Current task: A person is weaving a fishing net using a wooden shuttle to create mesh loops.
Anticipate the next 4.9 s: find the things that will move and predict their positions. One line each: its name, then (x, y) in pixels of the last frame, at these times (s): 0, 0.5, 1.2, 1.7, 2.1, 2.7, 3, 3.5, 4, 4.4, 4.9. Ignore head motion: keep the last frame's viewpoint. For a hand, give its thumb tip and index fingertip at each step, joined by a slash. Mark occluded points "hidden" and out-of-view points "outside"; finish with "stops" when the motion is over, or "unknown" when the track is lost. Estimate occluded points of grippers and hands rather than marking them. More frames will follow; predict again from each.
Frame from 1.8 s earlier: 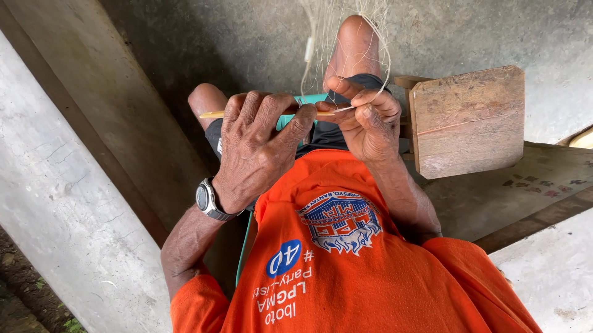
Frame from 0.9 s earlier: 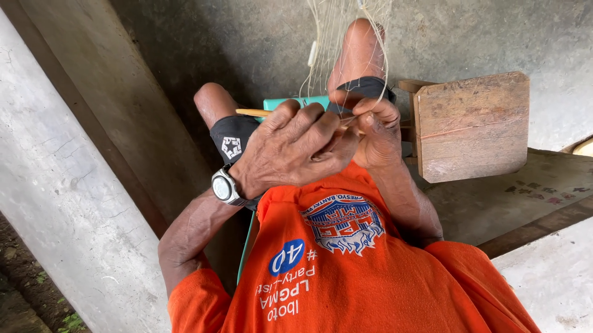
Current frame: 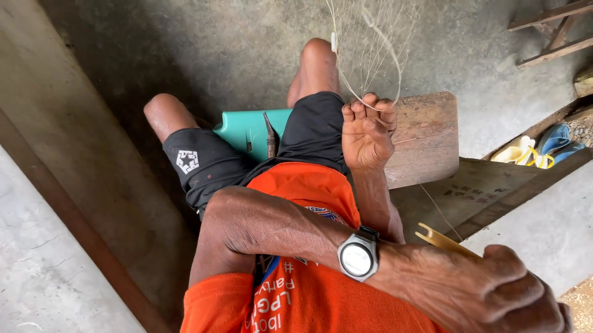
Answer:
wooden netting shuttle: (454, 247) (454, 264) (288, 114) (266, 119) (258, 116) (277, 117) (279, 113) (308, 121) (399, 238) (393, 228) (282, 131)
white fishing net: (369, 51) (372, 54) (346, 78) (317, 74) (310, 76) (313, 76) (322, 73) (319, 58) (345, 57) (352, 65) (352, 63)
left hand: (527, 303)/(535, 292) (547, 316)/(543, 296) (306, 111)/(315, 101) (293, 108)/(290, 110) (286, 103)/(282, 105) (282, 115)/(296, 116) (285, 112)/(294, 114) (317, 125)/(329, 122) (378, 229)/(397, 234) (390, 228)/(397, 232) (298, 131)/(312, 132)
right hand: (367, 121)/(381, 108) (367, 118)/(383, 113) (346, 135)/(357, 129) (332, 125)/(345, 118) (320, 128)/(336, 123) (311, 135)/(327, 132) (308, 136)/(325, 134) (309, 134)/(328, 128) (338, 111)/(352, 109) (352, 118)/(360, 113) (357, 116)/(355, 116)

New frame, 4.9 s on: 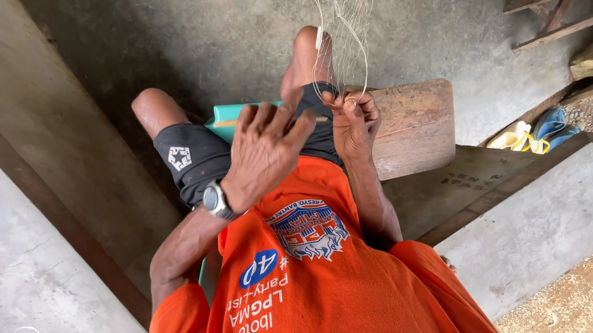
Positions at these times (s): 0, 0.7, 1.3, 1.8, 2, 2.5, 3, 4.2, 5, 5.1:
wooden netting shuttle: (271, 121) (296, 110) (336, 184) (366, 195) (385, 215) (320, 100) (333, 107) (353, 209) (305, 113) (307, 107)
white fishing net: (343, 48) (329, 57) (340, 52) (358, 48) (366, 45) (364, 43) (356, 56) (358, 42) (372, 45) (370, 47)
left hand: (289, 121)/(303, 121) (303, 118)/(320, 111) (327, 182)/(330, 184) (360, 196)/(373, 197) (389, 217)/(406, 219) (322, 101)/(337, 104) (341, 108)/(351, 109) (352, 211)/(370, 206) (302, 112)/(320, 110) (310, 100)/(324, 103)
right hand: (349, 103)/(347, 103) (349, 112)/(343, 117) (357, 100)/(347, 102) (351, 103)/(360, 100) (357, 109)/(360, 102) (370, 110)/(362, 111) (369, 121)/(359, 124) (345, 112)/(355, 105) (386, 96)/(373, 99) (387, 98)/(374, 101)

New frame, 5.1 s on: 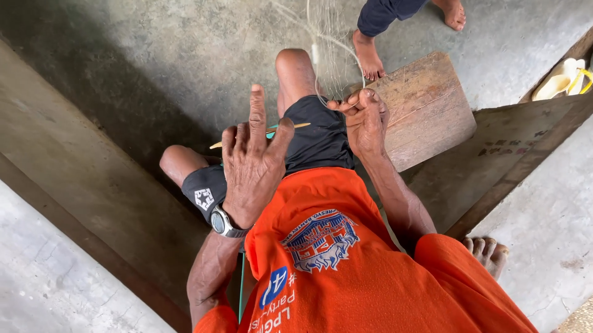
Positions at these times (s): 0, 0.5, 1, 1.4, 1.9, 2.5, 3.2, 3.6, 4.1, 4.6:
wooden netting shuttle: (271, 134) (316, 216) (300, 112) (299, 110) (310, 130) (307, 178) (207, 151) (161, 184) (148, 166) (184, 157)
white fishing net: (334, 54) (305, 46) (316, 58) (320, 62) (278, 64) (277, 76) (233, 87) (162, 84) (184, 88) (240, 76)
left hand: (271, 127)/(285, 126) (303, 207)/(319, 211) (304, 106)/(311, 107) (301, 103)/(310, 103) (325, 139)/(329, 136) (306, 183)/(310, 179) (229, 146)/(231, 139) (173, 168)/(175, 164) (151, 145)/(158, 141) (198, 139)/(192, 139)
right hand: (366, 94)/(355, 101) (338, 96)/(324, 106) (351, 109)/(341, 116) (351, 111)/(341, 119) (328, 110)/(316, 123) (320, 113)/(304, 116) (284, 129)/(274, 127) (216, 95)/(188, 104) (259, 121)/(253, 117) (273, 121)/(283, 113)

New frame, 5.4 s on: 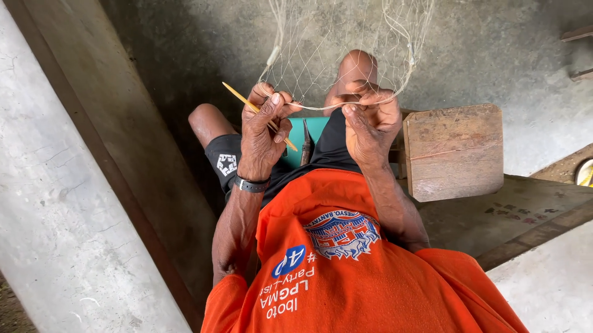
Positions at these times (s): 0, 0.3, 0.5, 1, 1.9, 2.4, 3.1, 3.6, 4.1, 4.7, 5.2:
wooden netting shuttle: (256, 111) (257, 113) (257, 113) (261, 115) (258, 122) (255, 122) (265, 111) (264, 115) (267, 121) stops
white fishing net: (341, 51) (343, 52) (345, 49) (345, 40) (334, 52) (334, 53) (337, 72) (335, 68) (332, 63) stops
left hand: (276, 98)/(271, 93) (278, 99)/(273, 95) (278, 100)/(273, 98) (283, 103)/(278, 100) (281, 115)/(271, 103) (273, 114)/(265, 101) (289, 111)/(267, 68) (289, 105)/(279, 93) (295, 110)/(283, 105) (295, 112)/(282, 109) (292, 113)/(281, 110)
right hand: (347, 109)/(364, 104) (348, 114)/(365, 98) (353, 115)/(366, 91) (352, 110)/(367, 87) (345, 111)/(359, 89) (371, 99)/(368, 75) (363, 109)/(364, 100) (353, 117)/(355, 105) (342, 117)/(354, 95) (336, 119)/(354, 98) (329, 122)/(343, 97)

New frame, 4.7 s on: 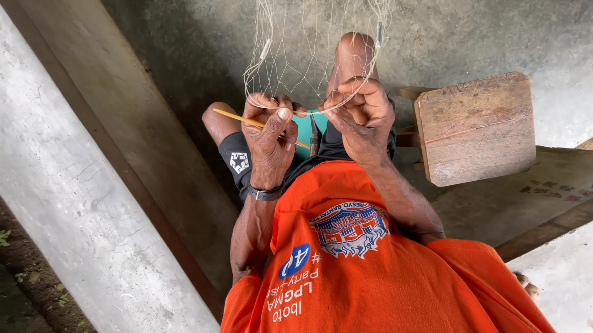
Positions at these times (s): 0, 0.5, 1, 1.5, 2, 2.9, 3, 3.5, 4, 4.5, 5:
wooden netting shuttle: (258, 125) (258, 125) (259, 129) (268, 130) (274, 119) (311, 97) (309, 94) (350, 113) (387, 242) (500, 0) (409, 65)
white fishing net: (318, 56) (313, 57) (304, 68) (304, 66) (335, 65) (365, 50) (370, 48) (385, 21) (458, 25) (458, 19) (458, 12)
left hand: (285, 110)/(273, 108) (281, 112)/(271, 110) (281, 116)/(271, 114) (293, 114)/(282, 112) (296, 103)/(309, 99) (302, 94)/(326, 92) (305, 91)/(330, 92) (388, 138)/(380, 129) (388, 238)/(393, 237) outside (412, 52)/(442, 56)
right hand: (327, 113)/(343, 89) (321, 116)/(333, 89) (317, 114)/(317, 108) (316, 118)/(321, 110) (362, 104)/(356, 96) (376, 101)/(366, 97) (382, 100)/(370, 97) (385, 101)/(376, 98) (465, 96)/(460, 90) (442, 105)/(466, 94) (425, 106)/(458, 94)

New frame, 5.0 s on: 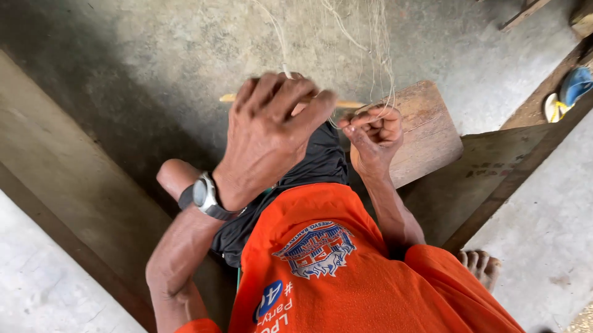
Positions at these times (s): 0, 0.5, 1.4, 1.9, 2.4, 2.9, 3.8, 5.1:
wooden netting shuttle: (306, 102) (325, 136) (423, 255) (420, 240) (304, 152) (254, 156) (251, 150) (324, 229)
white fishing net: (347, 51) (326, 62) (361, 75) (363, 82) (322, 74) (286, 100) (288, 102) (305, 90)
left hand: (306, 91)/(327, 91) (330, 135)/(341, 131) (411, 247)/(420, 255) (413, 239)/(429, 240) (287, 158)/(301, 152) (262, 155)/(274, 153) (268, 154)/(279, 153) (321, 250)/(338, 244)
right hand: (346, 127)/(369, 112) (339, 141)/(358, 128) (367, 149)/(390, 127) (379, 146)/(393, 135) (336, 140)/(349, 136) (300, 155)/(314, 149) (299, 159)/(311, 151) (311, 143)/(322, 134)

